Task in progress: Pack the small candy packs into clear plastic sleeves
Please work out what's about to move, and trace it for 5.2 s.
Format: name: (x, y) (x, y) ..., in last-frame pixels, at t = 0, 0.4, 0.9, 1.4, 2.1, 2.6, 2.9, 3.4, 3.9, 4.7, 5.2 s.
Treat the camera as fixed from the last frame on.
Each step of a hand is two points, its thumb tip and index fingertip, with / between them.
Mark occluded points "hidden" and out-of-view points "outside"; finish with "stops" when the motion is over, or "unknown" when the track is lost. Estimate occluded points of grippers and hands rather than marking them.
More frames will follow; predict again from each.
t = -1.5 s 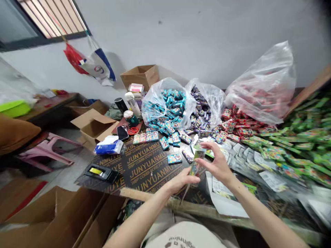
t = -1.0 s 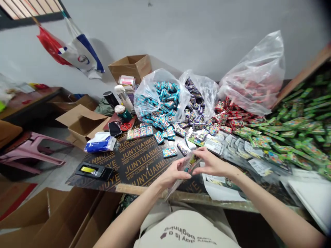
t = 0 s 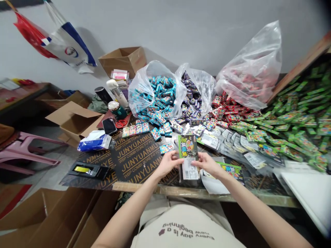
clear plastic sleeve with green printed label: (189, 158) (191, 164) (189, 168) (189, 169) (178, 160) (161, 169) (161, 169) (161, 169) (164, 169) (162, 166) (162, 165)
blue candy pack: (156, 134) (156, 134) (156, 134) (156, 134) (156, 134) (152, 134) (156, 133) (176, 154) (189, 165) (181, 161) (182, 162)
left hand: (185, 159)/(185, 155) (186, 153)/(186, 146) (186, 153)/(186, 148) (186, 155)/(188, 154) (165, 148)/(167, 146) (141, 136)/(140, 129) (145, 131)/(144, 129) (177, 157)/(176, 150) (175, 183)/(179, 158) (174, 176)/(169, 148) (172, 176)/(171, 149)
right hand: (190, 162)/(188, 157) (203, 143)/(194, 144) (197, 150)/(195, 146) (196, 152)/(193, 151) (183, 156)/(182, 146) (152, 141)/(154, 131) (161, 137)/(157, 129) (181, 159)/(179, 142) (192, 174)/(188, 155) (183, 169)/(182, 150) (184, 173)/(181, 152)

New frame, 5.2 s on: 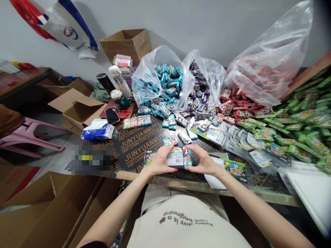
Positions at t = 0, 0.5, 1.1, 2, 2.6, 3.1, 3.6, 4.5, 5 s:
clear plastic sleeve with green printed label: (165, 158) (164, 158) (165, 160) (166, 158) (171, 153) (167, 156) (173, 159) (172, 156) (173, 151)
purple candy pack: (184, 137) (184, 137) (183, 148) (190, 156) hidden hidden hidden hidden hidden
red candy pack: hidden hidden hidden hidden hidden (218, 115) (239, 116) (201, 153) (204, 156)
left hand: (176, 170)/(176, 143) (177, 167)/(175, 143) (179, 146)/(179, 144) (175, 167)/(178, 146) (181, 164)/(182, 142) unknown
right hand: (189, 167)/(186, 147) (185, 143)/(189, 132) (191, 148)/(184, 142) (190, 164)/(187, 147) (196, 151)/(198, 137) (223, 120)/(224, 110) (225, 120)/(227, 105) (200, 163)/(202, 143) (204, 168)/(202, 141)

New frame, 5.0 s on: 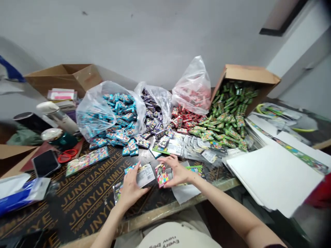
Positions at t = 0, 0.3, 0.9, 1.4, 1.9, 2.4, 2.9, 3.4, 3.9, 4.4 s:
clear plastic sleeve with green printed label: (136, 183) (139, 184) (131, 187) (127, 191) (129, 188) (132, 190) (133, 189) (137, 188) (152, 189) (147, 192)
green candy pack: hidden (207, 136) (206, 136) (152, 173) (160, 177) (156, 174) (152, 180) (147, 173) hidden hidden
left hand: (146, 186)/(141, 163) (148, 189)/(147, 166) (145, 187)/(144, 169) (156, 168)/(154, 168) (145, 192)/(142, 171) (146, 194)/(143, 169) (147, 197)/(144, 168) (154, 187)/(143, 162) (146, 167)/(149, 164) (146, 167)/(148, 166)
right hand: (165, 189)/(158, 161) (166, 187)/(158, 161) (202, 137)/(210, 129) (161, 183)/(162, 169) (164, 186)/(160, 166) (158, 182)/(156, 162) (158, 196)/(152, 169) (157, 178)/(154, 162) (159, 161)/(158, 161) (161, 163)/(157, 160)

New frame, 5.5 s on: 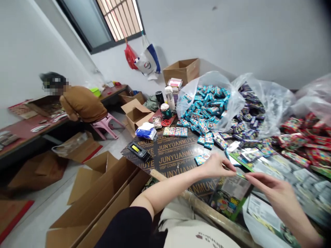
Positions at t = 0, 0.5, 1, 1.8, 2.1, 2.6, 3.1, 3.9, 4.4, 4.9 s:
clear plastic sleeve with green printed label: (231, 196) (231, 195) (229, 192) (235, 190) (235, 190) (235, 189) (234, 190) (233, 192) (221, 177) (204, 177)
left hand: (237, 174)/(237, 172) (237, 179)/(239, 178) (234, 176)/(237, 178) (237, 170)/(239, 173) (236, 171)/(239, 174) (237, 171)/(239, 174) (236, 172)/(238, 174) (238, 174)/(234, 174) (218, 169)/(217, 168) (195, 167)/(202, 167)

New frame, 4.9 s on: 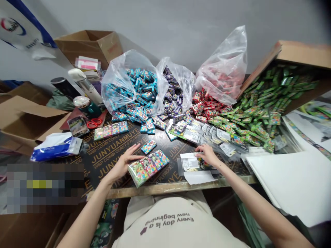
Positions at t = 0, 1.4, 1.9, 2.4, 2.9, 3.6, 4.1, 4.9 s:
clear plastic sleeve with green printed label: (149, 167) (166, 162) (166, 174) (163, 174) (160, 175) (135, 150) (109, 127) (109, 129)
clear plastic sleeve with green printed label: hidden hidden hidden hidden hidden hidden (216, 140) (192, 134)
left hand: (139, 163)/(146, 159) (166, 145)/(165, 142) (170, 153)/(169, 151) (168, 155)/(171, 155) (166, 156)/(165, 157) (139, 148)/(141, 141) (125, 132)/(124, 127) (195, 157)/(178, 124)
right hand: (197, 154)/(196, 152) (198, 153)/(197, 155) (176, 149)/(180, 145) (175, 141)/(177, 141) (165, 151)/(168, 151) (182, 140)/(185, 128) (200, 137)/(208, 123) (210, 140)/(213, 123)

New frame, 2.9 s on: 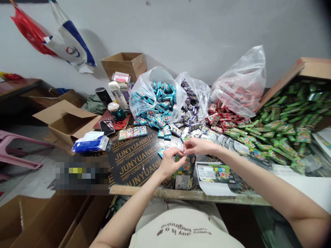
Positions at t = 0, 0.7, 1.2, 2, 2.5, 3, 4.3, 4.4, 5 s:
clear plastic sleeve with green printed label: (185, 172) (162, 148) (135, 129) stops
clear plastic sleeve with green printed label: hidden hidden (234, 151) (214, 139) (177, 160) (184, 167) (188, 159) stops
left hand: (185, 159)/(184, 159) (162, 149)/(163, 143) (146, 135)/(144, 130) (216, 161)/(200, 129) (179, 146)/(189, 147) (194, 164)/(197, 156) (182, 153)/(188, 156) (183, 153)/(188, 155) (186, 162)/(185, 160)
right hand: (185, 154)/(187, 154) (199, 147)/(201, 136) (216, 147)/(225, 133) (233, 145)/(237, 129) (196, 172)/(191, 156) (191, 168)/(191, 158) (192, 151)/(192, 145) (192, 151)/(191, 146) (190, 165)/(188, 158)

